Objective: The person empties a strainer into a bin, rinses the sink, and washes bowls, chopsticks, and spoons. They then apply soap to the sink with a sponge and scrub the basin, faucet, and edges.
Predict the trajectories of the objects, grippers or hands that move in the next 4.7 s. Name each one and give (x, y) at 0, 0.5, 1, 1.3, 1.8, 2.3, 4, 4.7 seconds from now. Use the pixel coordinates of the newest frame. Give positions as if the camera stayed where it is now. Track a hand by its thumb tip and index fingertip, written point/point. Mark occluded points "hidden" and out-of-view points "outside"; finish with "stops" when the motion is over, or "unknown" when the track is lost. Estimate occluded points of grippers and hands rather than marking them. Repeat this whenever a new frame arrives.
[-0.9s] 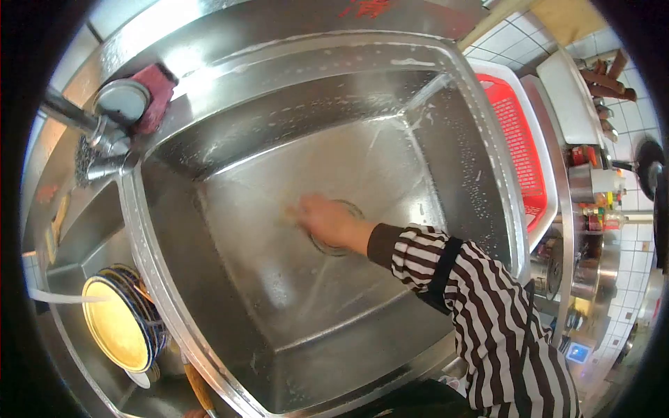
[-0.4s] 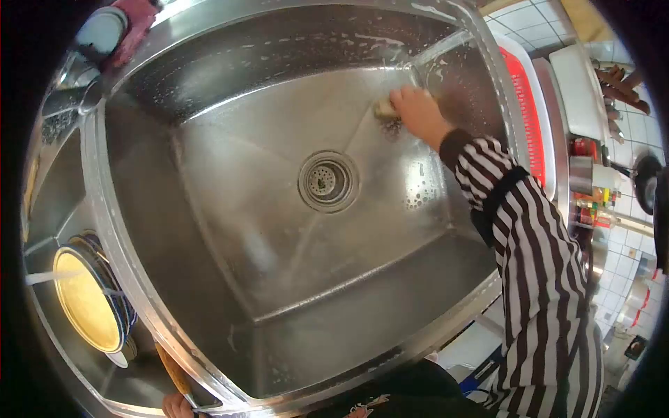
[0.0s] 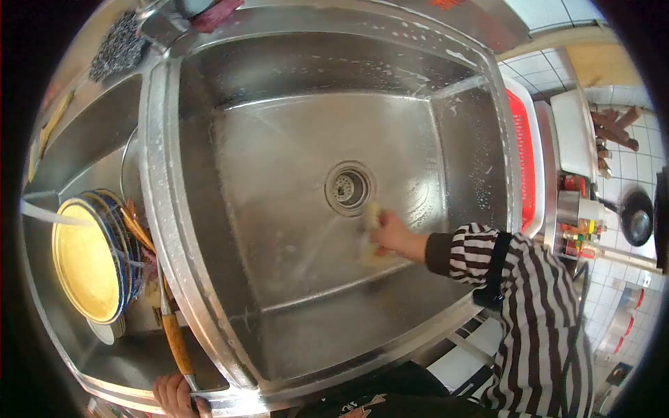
yellowish sponge: (372, 234) (322, 93) (342, 202) (280, 287) (261, 246) (314, 143) (360, 134) (419, 106)
right hand: (373, 224)/(379, 215) (329, 108)/(329, 95) (341, 229)/(342, 228) (286, 289)/(282, 289) (287, 262)/(286, 260) (315, 135)/(304, 138) (393, 119)/(390, 108) (421, 109)/(423, 107)

